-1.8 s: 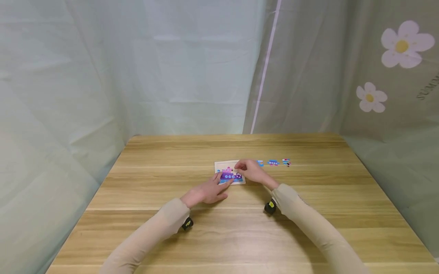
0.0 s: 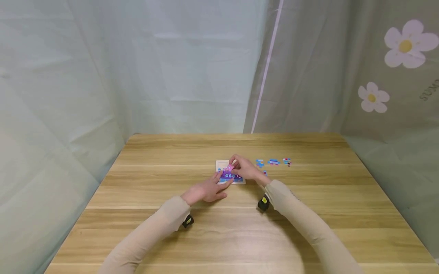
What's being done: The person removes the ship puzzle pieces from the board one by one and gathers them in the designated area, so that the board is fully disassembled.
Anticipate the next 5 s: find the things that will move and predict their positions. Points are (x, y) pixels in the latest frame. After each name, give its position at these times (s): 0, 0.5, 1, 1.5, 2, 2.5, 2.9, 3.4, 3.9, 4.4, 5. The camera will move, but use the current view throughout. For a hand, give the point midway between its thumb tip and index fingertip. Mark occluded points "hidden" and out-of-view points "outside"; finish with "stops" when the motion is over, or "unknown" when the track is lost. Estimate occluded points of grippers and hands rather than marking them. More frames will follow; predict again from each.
pink and purple ship cabin puzzle piece: (230, 170) (233, 167) (242, 166) (248, 168) (256, 167) (264, 166) (270, 167) (275, 171) stops
right hand: (223, 169) (227, 164) (234, 163) (241, 165) (250, 165) (258, 164) (264, 164) (269, 168) (270, 170) stops

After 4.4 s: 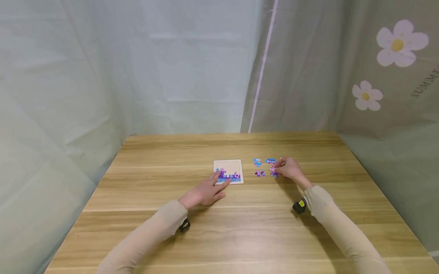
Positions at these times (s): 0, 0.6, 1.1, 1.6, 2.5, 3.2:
right hand: (268, 170) (269, 170) (269, 170) (264, 166) (251, 163) (236, 166)

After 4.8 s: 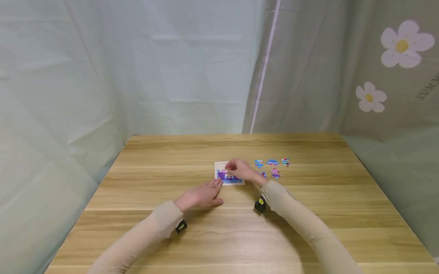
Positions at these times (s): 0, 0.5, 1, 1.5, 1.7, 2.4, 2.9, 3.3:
purple ship bow and sky puzzle piece: (222, 174) (222, 173) (222, 173) (224, 167) (229, 167) (246, 166) (258, 165) (264, 165)
right hand: (219, 171) (217, 173) (216, 170) (220, 166) (223, 165) (241, 165) (254, 164) (260, 165)

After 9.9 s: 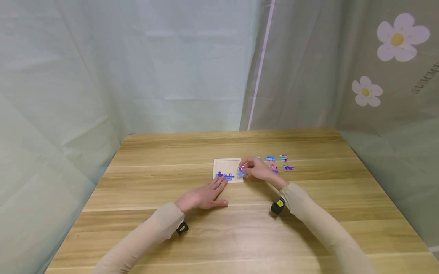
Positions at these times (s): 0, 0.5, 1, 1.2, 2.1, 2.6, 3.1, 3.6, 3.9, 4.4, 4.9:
lifebuoy corner puzzle piece: (242, 171) (254, 174) (262, 182) stops
ship hull and water edge puzzle piece: (229, 177) (229, 177) (229, 177) (229, 177) (229, 177) (229, 177) (229, 177) (228, 176) (229, 176) (229, 172) (247, 168)
left hand: (221, 191) (221, 191) (220, 189) (220, 189) (213, 168) stops
right hand: (233, 169) (246, 171) (255, 179) (255, 180) (255, 179) (248, 176) (232, 175) (224, 176) (223, 177) (225, 173) (241, 167)

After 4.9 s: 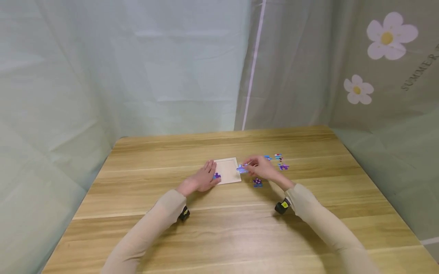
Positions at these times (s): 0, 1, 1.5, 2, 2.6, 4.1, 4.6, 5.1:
ship hull and water edge puzzle piece: (242, 169) (273, 181) stops
blue water corner puzzle piece with purple tab: (217, 176) (217, 176) (217, 176) (217, 176) (217, 176) (243, 171) (260, 172) (283, 177)
left hand: (211, 171) (203, 164) (204, 165) (205, 170) (205, 172) unknown
right hand: (236, 168) (268, 178) (268, 182) (268, 179) (229, 176) (233, 169) (252, 168) (274, 174)

